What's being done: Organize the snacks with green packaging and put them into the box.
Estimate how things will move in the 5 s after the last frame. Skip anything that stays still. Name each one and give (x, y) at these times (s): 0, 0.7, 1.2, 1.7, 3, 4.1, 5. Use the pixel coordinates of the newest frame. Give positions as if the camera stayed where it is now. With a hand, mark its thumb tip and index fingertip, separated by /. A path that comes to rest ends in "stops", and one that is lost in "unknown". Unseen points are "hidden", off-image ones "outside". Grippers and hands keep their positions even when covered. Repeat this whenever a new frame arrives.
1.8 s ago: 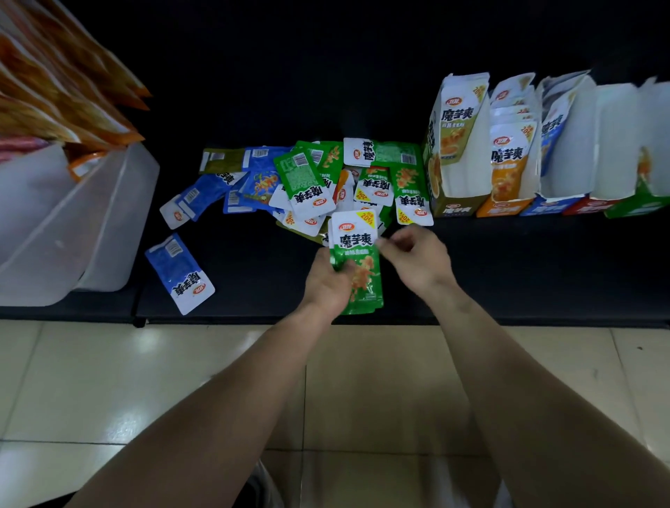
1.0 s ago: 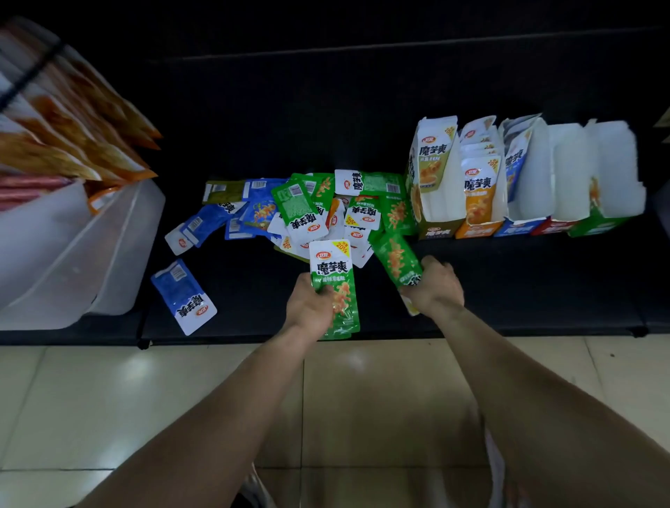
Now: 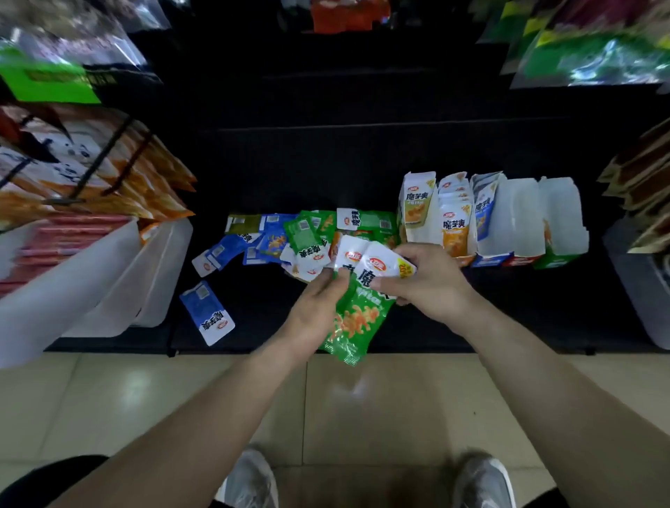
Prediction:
stack of green snack packets: (343, 283) (306, 288) (308, 295) (305, 300) (306, 312) (391, 271) (467, 282)
green snack packet: (366, 302) (311, 287) (313, 295) (308, 300) (309, 308) hidden hidden
green snack packet: hidden (357, 255) (360, 287) (373, 299) (389, 289) (441, 268) (460, 278)
left hand: (347, 279)/(351, 273) (301, 268)/(299, 274) (305, 273)/(302, 277) (301, 280)/(301, 286) (301, 303)/(299, 307) (393, 271)/(376, 248) (465, 293)/(450, 265)
right hand: (369, 284)/(376, 275) (359, 303)/(355, 277) (356, 319)/(351, 290) (367, 317)/(383, 283) (387, 302)/(402, 292) (430, 271)/(425, 260) (481, 265)/(467, 271)

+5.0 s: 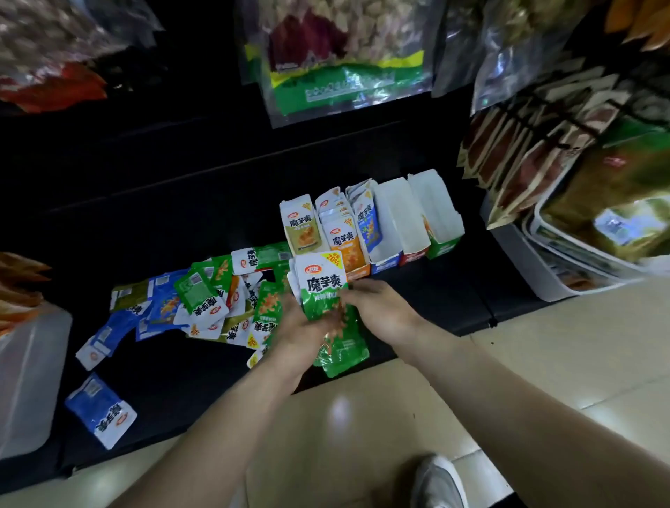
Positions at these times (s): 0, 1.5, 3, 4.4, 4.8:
stack of green snack packets: (329, 312) (427, 207) (402, 218) stops
green snack packet: hidden hidden (280, 345) (222, 354) (217, 342)
green snack packet: hidden hidden hidden (317, 356) (273, 335)
left hand: (339, 319)/(322, 293) (433, 192)/(419, 162) (228, 373)/(216, 355) (206, 360)/(203, 351) (202, 349)/(204, 338)
right hand: (337, 291)/(334, 297) (448, 296)/(451, 300) (266, 352)/(270, 334) (291, 357)/(318, 325) (268, 333)/(257, 316)

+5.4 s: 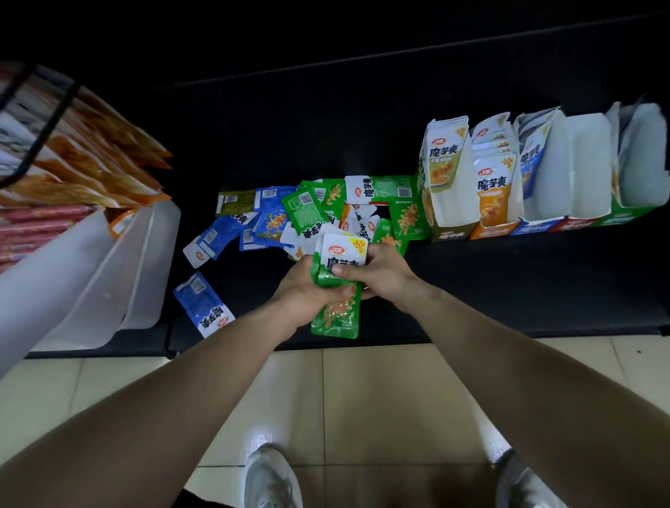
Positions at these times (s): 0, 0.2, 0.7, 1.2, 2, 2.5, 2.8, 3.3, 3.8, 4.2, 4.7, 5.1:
green snack packet: (339, 285) (323, 276) (319, 278) (322, 279) (325, 275) hidden hidden hidden hidden hidden hidden hidden
green snack packet: (386, 239) (376, 254) (397, 289) (406, 302) (353, 267) (321, 263) (323, 266) (325, 266) (308, 261) hidden hidden hidden
green snack packet: (408, 218) (408, 218) (408, 218) (408, 218) (408, 218) (406, 218) (404, 233) (396, 255) (355, 248) (315, 249) (306, 247) (307, 247)
green snack packet: (380, 189) (380, 189) (380, 189) (380, 189) (380, 189) (380, 189) (380, 189) (380, 189) (380, 189) (380, 189) (373, 211) (379, 242)
left hand: (350, 290)/(336, 264) (332, 277)/(322, 258) (328, 279)/(320, 263) (334, 280)/(325, 264) (333, 261)/(326, 247) (318, 265)/(315, 257) (320, 266)/(316, 259) (322, 266)/(320, 257) (309, 261)/(301, 254) (316, 249)/(309, 242) (306, 244)/(297, 239) (308, 241)/(302, 238)
right hand: (331, 272)/(336, 264) (361, 257)/(368, 252) (380, 313)/(400, 272) (402, 324)/(412, 274) (364, 266)/(367, 268) (387, 262)/(402, 222) (391, 277)/(399, 248) (402, 280)/(421, 249) (361, 250)/(365, 244) (342, 236)/(344, 241) (383, 240)/(381, 201) (387, 261)/(389, 246)

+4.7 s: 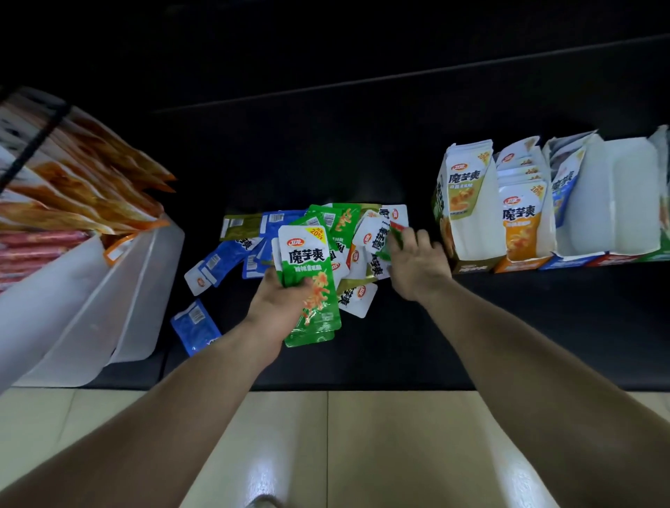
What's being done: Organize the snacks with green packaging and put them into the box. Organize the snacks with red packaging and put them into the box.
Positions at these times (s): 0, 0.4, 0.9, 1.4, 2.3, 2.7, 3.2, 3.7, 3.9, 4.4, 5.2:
green snack packet: (310, 281) (310, 283) (354, 319) hidden hidden hidden hidden hidden hidden hidden hidden
green snack packet: (385, 240) (391, 276) (465, 307) (472, 352) (474, 282) (502, 282) (607, 293) outside outside outside outside
left hand: (310, 277)/(301, 271) (312, 276)/(306, 271) (362, 301)/(326, 273) (437, 329)/(363, 260) (382, 278)/(380, 259) (447, 272)/(457, 263) (619, 306)/(615, 280) outside/(650, 175) outside outside (342, 322)/(332, 292)
right hand: (395, 271)/(393, 228) (400, 297)/(402, 279) (472, 305)/(463, 314) (435, 362)/(427, 303) (450, 288)/(448, 257) (486, 287)/(467, 255) (665, 288)/(651, 299) outside outside outside (447, 325)/(451, 308)

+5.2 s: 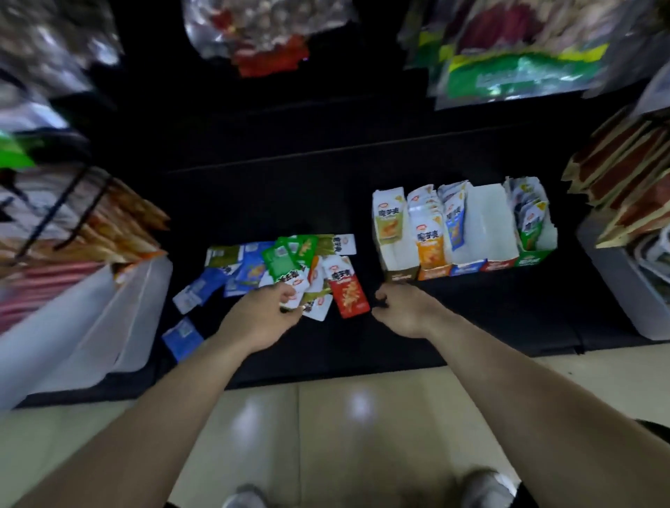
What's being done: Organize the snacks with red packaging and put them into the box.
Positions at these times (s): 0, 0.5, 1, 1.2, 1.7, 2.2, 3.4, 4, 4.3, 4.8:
red snack packet: (345, 286) (346, 294) (331, 320) (277, 321) (254, 321) (258, 312) (258, 315) (263, 318) stops
red snack packet: hidden hidden hidden hidden hidden hidden (337, 293) (338, 307) (341, 314) (302, 306)
left hand: (301, 310)/(295, 292) (276, 338)/(274, 322) (284, 335)/(274, 322) (281, 317)/(274, 306) (257, 311)/(254, 301) (260, 301)/(256, 292) (260, 302)/(255, 292) (267, 308)/(263, 298) (268, 316)/(265, 302) (266, 312)/(270, 307)
right hand: (373, 308)/(379, 300) (337, 326)/(345, 303) (334, 325)/(341, 321) (282, 330)/(285, 327) (301, 317)/(299, 282) (304, 317)/(308, 287) (340, 306)/(351, 306) (339, 331)/(345, 315) (339, 340)/(362, 311) (308, 311)/(310, 305)

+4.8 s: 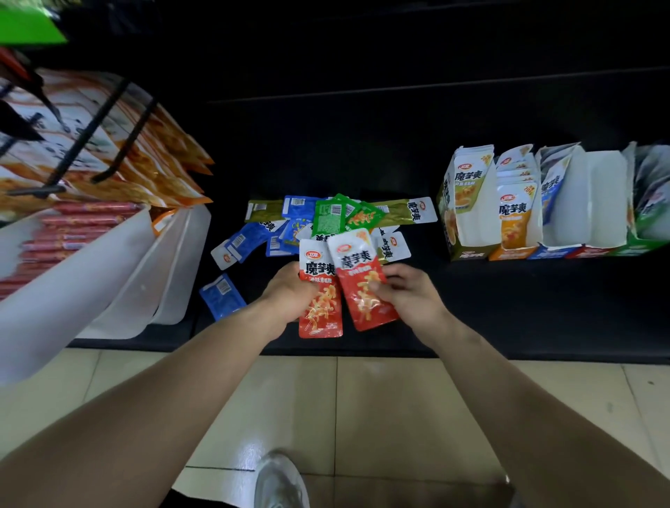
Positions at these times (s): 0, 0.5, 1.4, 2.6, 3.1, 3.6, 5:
red snack packet: (362, 279) (294, 272) (296, 270) (298, 267) (300, 266) (312, 282) hidden
red snack packet: hidden hidden hidden (440, 271) (407, 280) (427, 288) (287, 279)
green snack packet: (362, 217) (362, 217) (362, 262) (396, 290) (356, 299) stops
left hand: (322, 281)/(326, 276) (298, 269)/(294, 261) (300, 266)/(296, 256) (303, 263)/(297, 253) (305, 262)/(297, 251) (318, 279)/(312, 267) (291, 271)/(288, 266)
right hand: (369, 285)/(371, 278) (344, 276)/(346, 251) (374, 312)/(371, 280) (398, 329)/(402, 302) (393, 302)/(428, 279) (447, 303)/(451, 298) (336, 277)/(356, 274)

